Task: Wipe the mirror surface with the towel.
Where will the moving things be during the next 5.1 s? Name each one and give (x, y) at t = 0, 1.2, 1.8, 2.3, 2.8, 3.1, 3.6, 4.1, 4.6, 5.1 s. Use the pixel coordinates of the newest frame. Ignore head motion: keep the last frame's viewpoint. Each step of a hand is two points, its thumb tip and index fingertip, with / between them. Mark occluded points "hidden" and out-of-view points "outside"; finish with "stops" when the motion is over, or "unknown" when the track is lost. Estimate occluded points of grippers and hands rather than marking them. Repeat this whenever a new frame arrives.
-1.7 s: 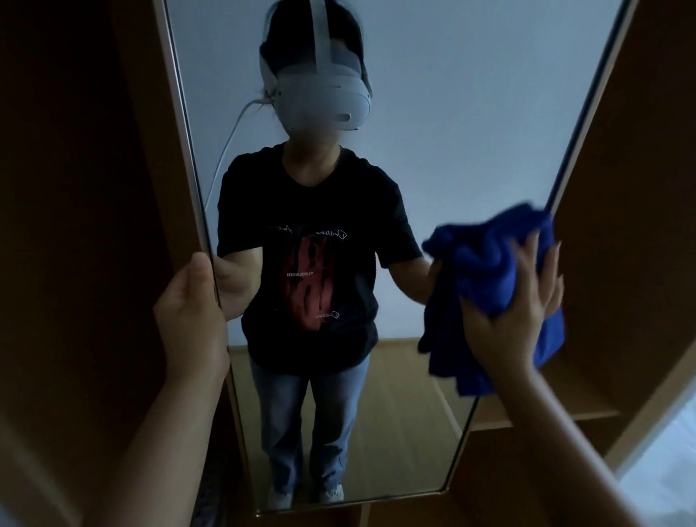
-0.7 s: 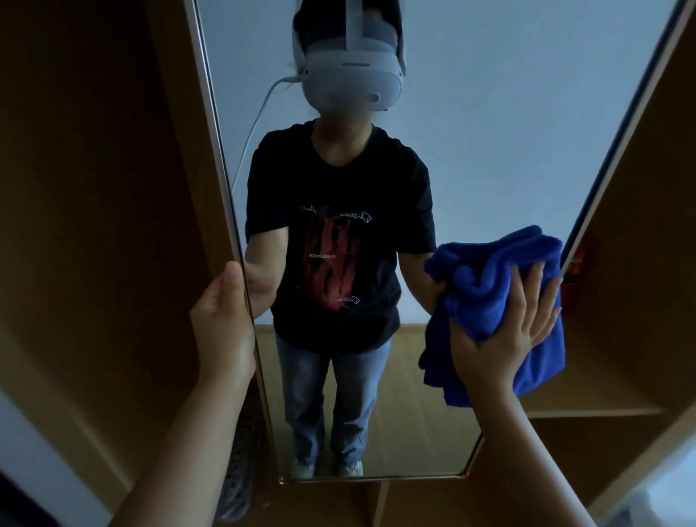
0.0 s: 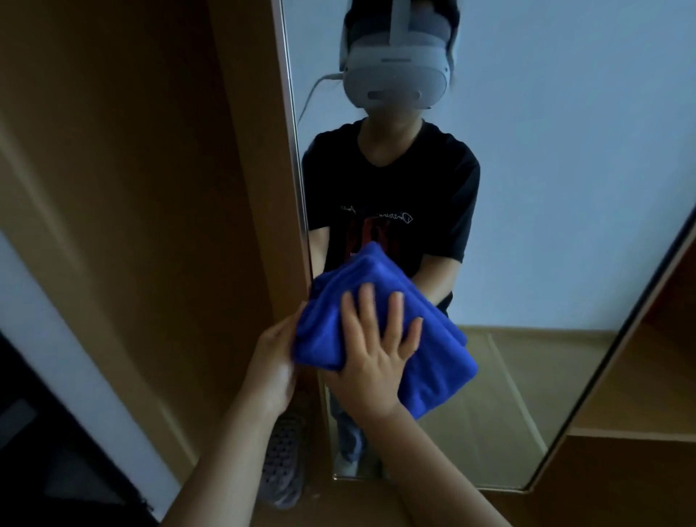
blue towel: (381, 329) (544, 405) (485, 419) (372, 427) (378, 457) (375, 466) (380, 498) (446, 512) outside (478, 524)
left hand: (305, 306)/(328, 305) (322, 380)/(323, 370) (318, 400)/(326, 386) (312, 390)/(331, 395) (317, 398)/(331, 411) (319, 410)/(340, 415) (323, 436)/(321, 417) (328, 446)/(322, 438) (323, 452)/(324, 449) (326, 452)/(324, 448)
right hand: (313, 340)/(347, 285) (495, 416)/(531, 371) (455, 413)/(522, 396) (334, 440)/(352, 395) (338, 471)/(332, 433) (334, 480)/(331, 440) (354, 522)/(340, 484) outside/(409, 507) outside/(509, 518) outside/(445, 507)

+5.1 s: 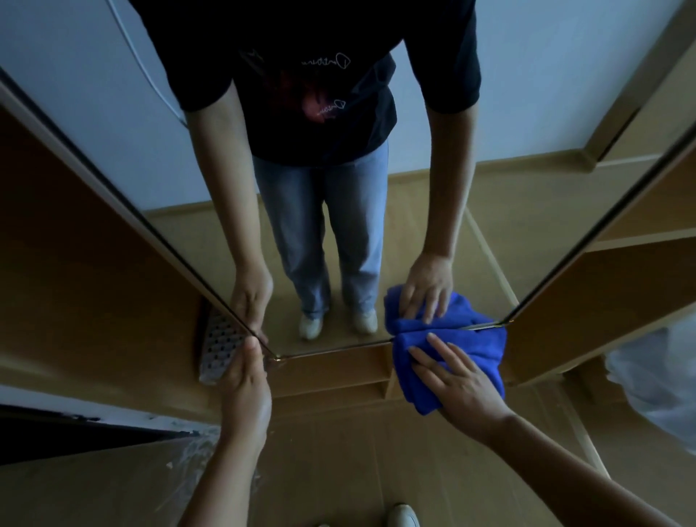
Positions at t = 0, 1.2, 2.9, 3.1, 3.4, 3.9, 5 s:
blue towel: (449, 364) (478, 372) (174, 253) (199, 288) (251, 331) (335, 373) (485, 337)
left hand: (249, 338)/(256, 329) (241, 330)/(258, 326) (163, 270)/(215, 270) (173, 271)/(219, 268) (158, 253)/(235, 269) (152, 252)/(208, 251) (195, 287)/(208, 282)
right hand: (429, 392)/(412, 357) (469, 421)/(452, 364) (135, 276)/(148, 197) (175, 309)/(173, 242) (225, 358)/(222, 304) (293, 416)/(283, 379) (486, 357)/(494, 313)

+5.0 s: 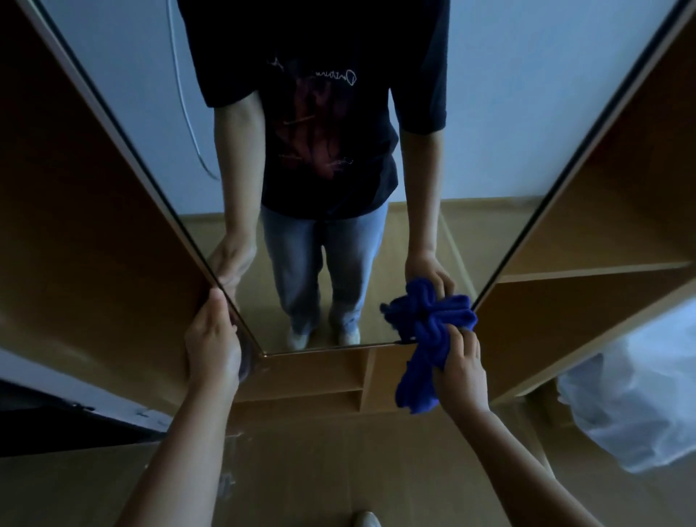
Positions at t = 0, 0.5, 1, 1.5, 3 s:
blue towel: (435, 346) (494, 256) (586, 69) hidden hidden
left hand: (213, 288)/(219, 287) (186, 256)/(208, 245) (22, 16)/(102, 50) unknown
right hand: (435, 362)/(443, 327) (485, 233)/(520, 198) outside unknown

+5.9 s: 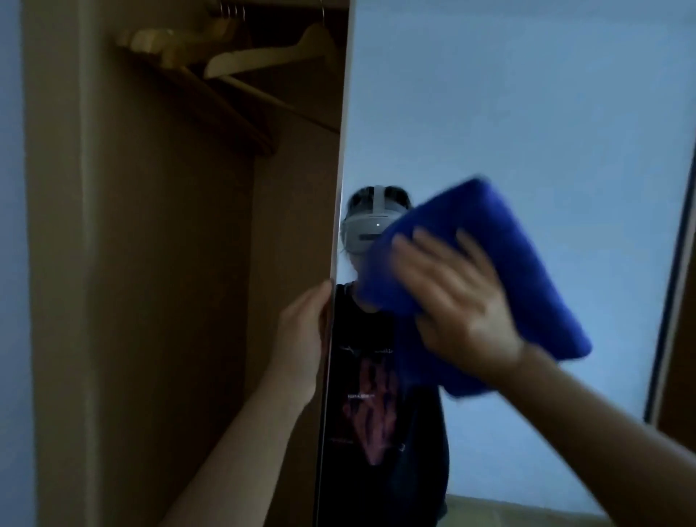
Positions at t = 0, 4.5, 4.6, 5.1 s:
blue towel: (473, 288) (658, 506) (664, 507) (554, 464)
left hand: (330, 280)/(354, 286) (314, 340)/(362, 343) (317, 343)/(347, 354) (321, 381)/(348, 391)
right hand: (417, 280)/(393, 251) (603, 497)/(593, 452) (613, 497)/(604, 447) (506, 428)/(537, 393)

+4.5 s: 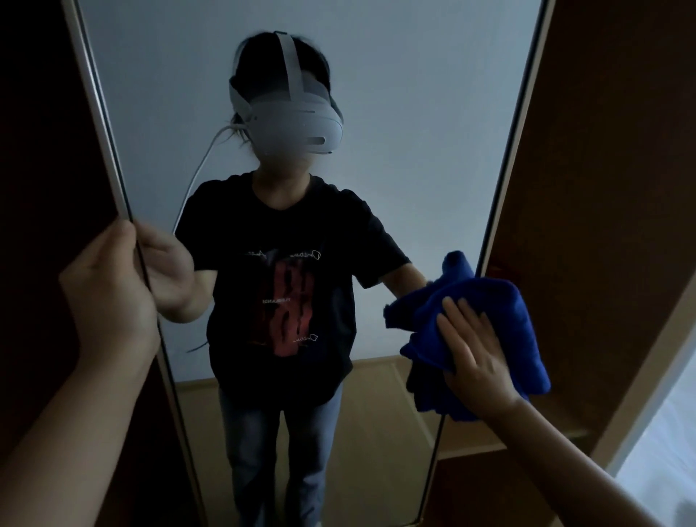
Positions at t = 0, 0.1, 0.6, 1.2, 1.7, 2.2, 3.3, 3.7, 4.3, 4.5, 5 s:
blue towel: (478, 339) (482, 339) (389, 320) (239, 308) (249, 418) (266, 493) (364, 492) (400, 492) (419, 354) (413, 311) (320, 428)
left hand: (123, 227)/(157, 218) (123, 229)/(158, 237) (141, 272)/(176, 280) (152, 328)/(169, 328) (162, 374)/(194, 382) (193, 438)/(213, 441) (206, 436)/(225, 441) (207, 439)/(225, 449) (139, 317)/(161, 313) (143, 315)/(184, 311) (145, 328)/(162, 316)
right hand: (442, 340)/(436, 306) (448, 339)/(444, 301) (353, 295)/(381, 258) (177, 323)/(165, 277) (196, 431)/(180, 410) (213, 504)/(207, 492) unknown

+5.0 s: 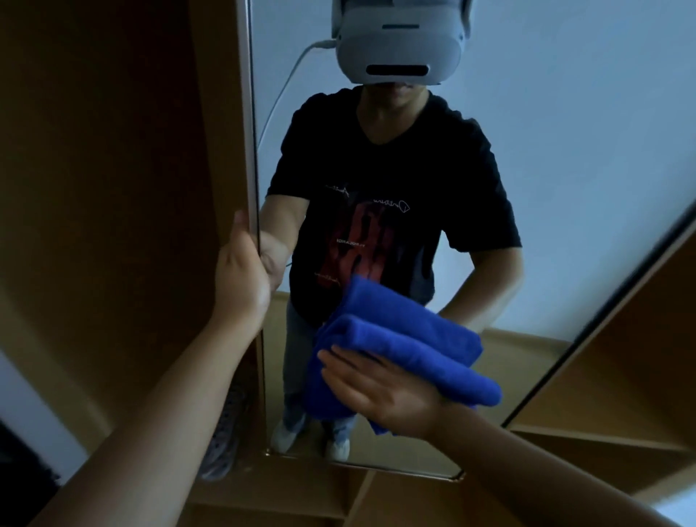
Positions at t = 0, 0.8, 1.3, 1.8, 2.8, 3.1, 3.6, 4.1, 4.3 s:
blue towel: (397, 367) (385, 225) (373, 318) (384, 222) hidden hidden hidden hidden hidden
left hand: (234, 219)/(248, 212) (253, 234)/(251, 227) (245, 230)/(278, 243) (234, 95)/(281, 137) unknown
right hand: (350, 372)/(329, 350) (329, 229)/(301, 180) (328, 327)/(289, 294) (314, 226)/(275, 193) unknown

